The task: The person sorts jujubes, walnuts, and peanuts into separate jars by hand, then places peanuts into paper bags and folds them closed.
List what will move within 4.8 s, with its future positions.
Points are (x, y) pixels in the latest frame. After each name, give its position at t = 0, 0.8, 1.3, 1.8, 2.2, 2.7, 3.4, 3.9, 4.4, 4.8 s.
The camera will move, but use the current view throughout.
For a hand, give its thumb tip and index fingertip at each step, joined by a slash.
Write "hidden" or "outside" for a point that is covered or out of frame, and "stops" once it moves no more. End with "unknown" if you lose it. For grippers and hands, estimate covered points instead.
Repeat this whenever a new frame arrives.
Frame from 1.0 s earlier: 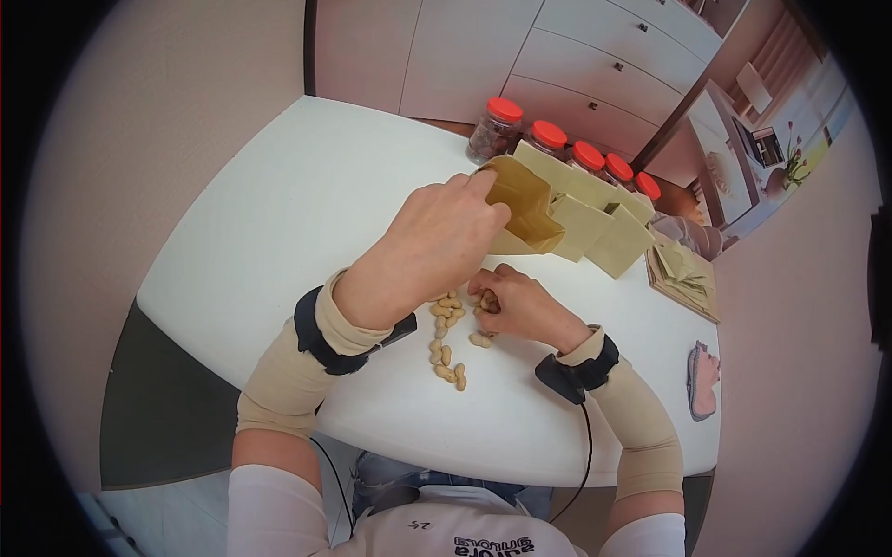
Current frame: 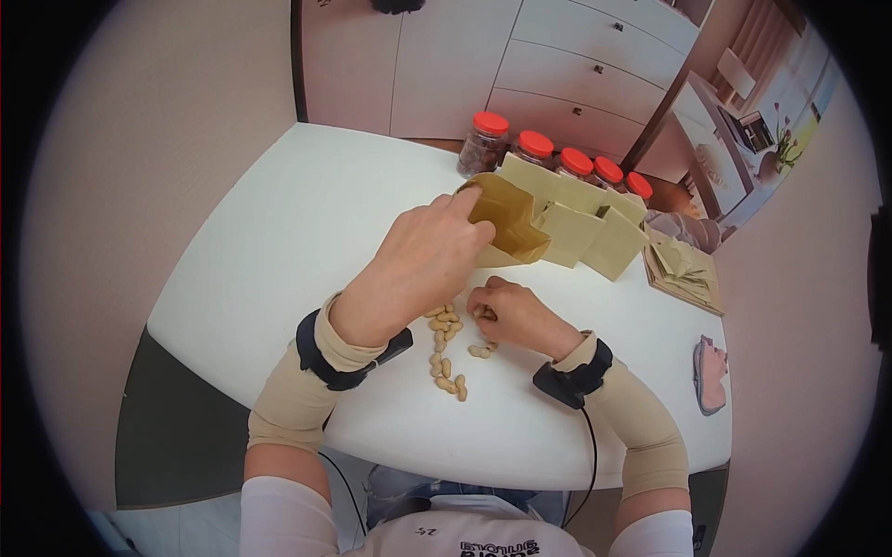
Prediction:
few peanuts: (482, 350) (482, 350) (475, 346) (516, 298) hidden hidden hidden hidden hidden hidden
handful of peanuts: (446, 375) (446, 375) (446, 375) (446, 375) (446, 375) (444, 376) (485, 336) hidden hidden hidden
right hand: (487, 320)/(477, 314) (559, 213)/(554, 195) (485, 358)/(479, 342) (523, 307)/(517, 289) (529, 267)/(525, 241) (452, 391)/(434, 370) (499, 340)/(480, 329) (503, 281)/(488, 243) (438, 340)/(423, 295) (457, 341)/(442, 317)

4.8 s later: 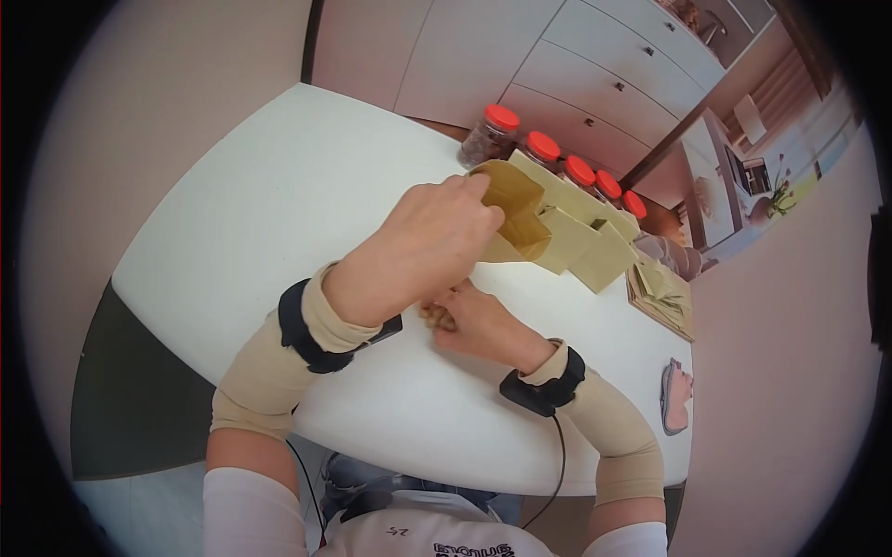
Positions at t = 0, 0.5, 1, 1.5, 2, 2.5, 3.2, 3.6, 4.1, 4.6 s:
brown paper bag: (507, 217) (507, 213) (489, 210) (492, 217) (497, 226) (491, 203) (504, 220) (506, 211) (504, 257) (506, 235)
handful of peanuts: (439, 317) (449, 316) (469, 315) (498, 317) (506, 212) hidden hidden hidden hidden hidden
left hand: (466, 234)/(462, 230) (468, 244)/(467, 235) (472, 235)/(466, 232) (452, 232)/(454, 227) (462, 231)/(466, 225) (453, 221)/(458, 215) (479, 225)/(479, 214) (529, 148)/(516, 138) (462, 159)/(484, 111) (484, 288)/(500, 275)
right hand: (441, 333)/(429, 306) (460, 319)/(443, 305) (469, 328)/(457, 313) (498, 331)/(487, 319) (523, 210)/(519, 194) (424, 331)/(399, 304) (562, 217)/(567, 185) (574, 286)/(570, 266) (505, 328)/(530, 264) (476, 297)/(498, 255)

